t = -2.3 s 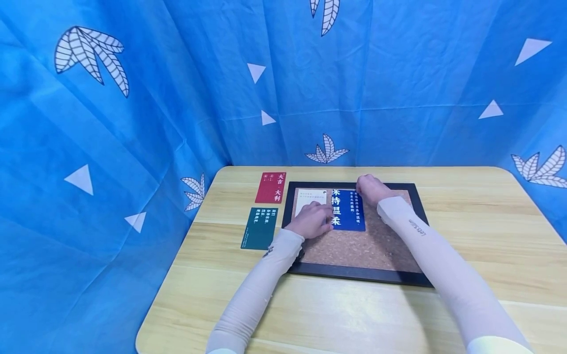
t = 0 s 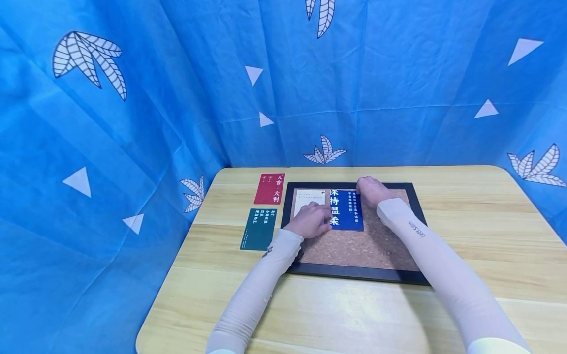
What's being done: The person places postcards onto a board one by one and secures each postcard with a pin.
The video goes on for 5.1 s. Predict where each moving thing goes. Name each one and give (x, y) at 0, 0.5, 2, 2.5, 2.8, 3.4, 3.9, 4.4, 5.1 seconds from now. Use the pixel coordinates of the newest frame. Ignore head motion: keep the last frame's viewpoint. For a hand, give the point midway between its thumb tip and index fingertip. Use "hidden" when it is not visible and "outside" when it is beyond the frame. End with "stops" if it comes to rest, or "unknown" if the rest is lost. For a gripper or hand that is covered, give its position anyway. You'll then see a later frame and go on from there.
right hand: (359, 195) (359, 194) (363, 198) (385, 199) (400, 203) (422, 225) (424, 231) stops

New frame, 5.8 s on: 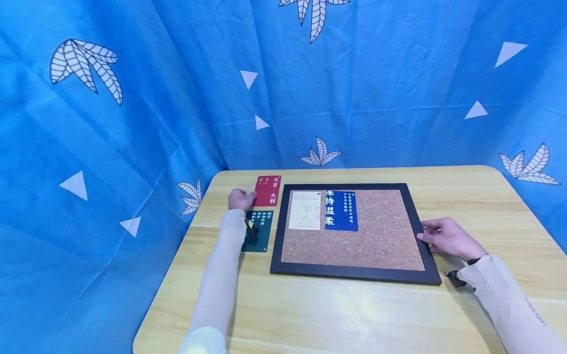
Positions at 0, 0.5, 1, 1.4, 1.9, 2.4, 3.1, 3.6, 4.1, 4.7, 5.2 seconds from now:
red postcard: (267, 191) (267, 191) (267, 193) (265, 196) (261, 193) (261, 192) (261, 192) (263, 187) (269, 185) (285, 186) (301, 186)
left hand: (246, 193) (257, 196) (256, 199) (254, 203) (251, 198) (246, 198) (244, 196) (246, 192) (252, 189) (267, 189) (283, 190)

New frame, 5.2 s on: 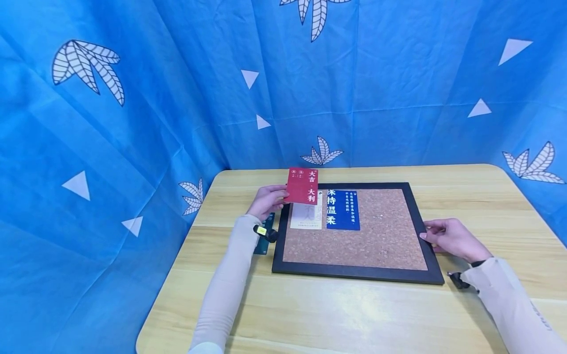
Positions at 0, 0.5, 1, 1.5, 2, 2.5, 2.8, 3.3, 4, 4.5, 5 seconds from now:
red postcard: (302, 186) (317, 189) (337, 192) (353, 196) (364, 201) (372, 208) (376, 212) stops
left hand: (285, 189) (300, 192) (320, 195) (336, 200) (348, 205) (358, 212) (362, 216) (362, 218) (365, 217) stops

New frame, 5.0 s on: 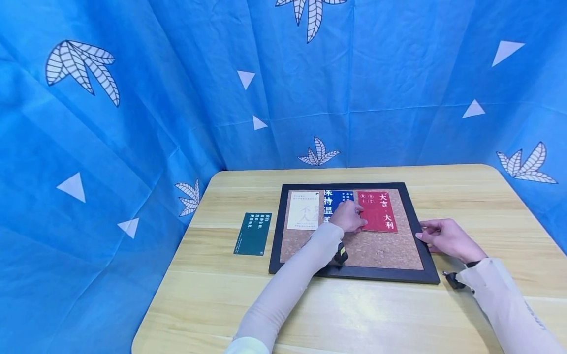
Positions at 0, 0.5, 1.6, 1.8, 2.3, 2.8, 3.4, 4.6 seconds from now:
right hand: (417, 230) (417, 231) (417, 231) (417, 231) (416, 231) (429, 231) (439, 253) (439, 274)

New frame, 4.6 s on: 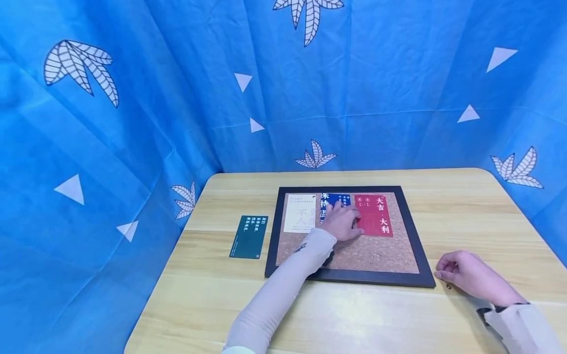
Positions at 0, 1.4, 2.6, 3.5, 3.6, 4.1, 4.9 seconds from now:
metal thumbtack: (438, 275) (440, 268) (433, 243) (422, 222) (421, 219) (414, 208) (400, 196)
right hand: (435, 276) (442, 270) (434, 247) (421, 223) (419, 220) (413, 210) (399, 198)

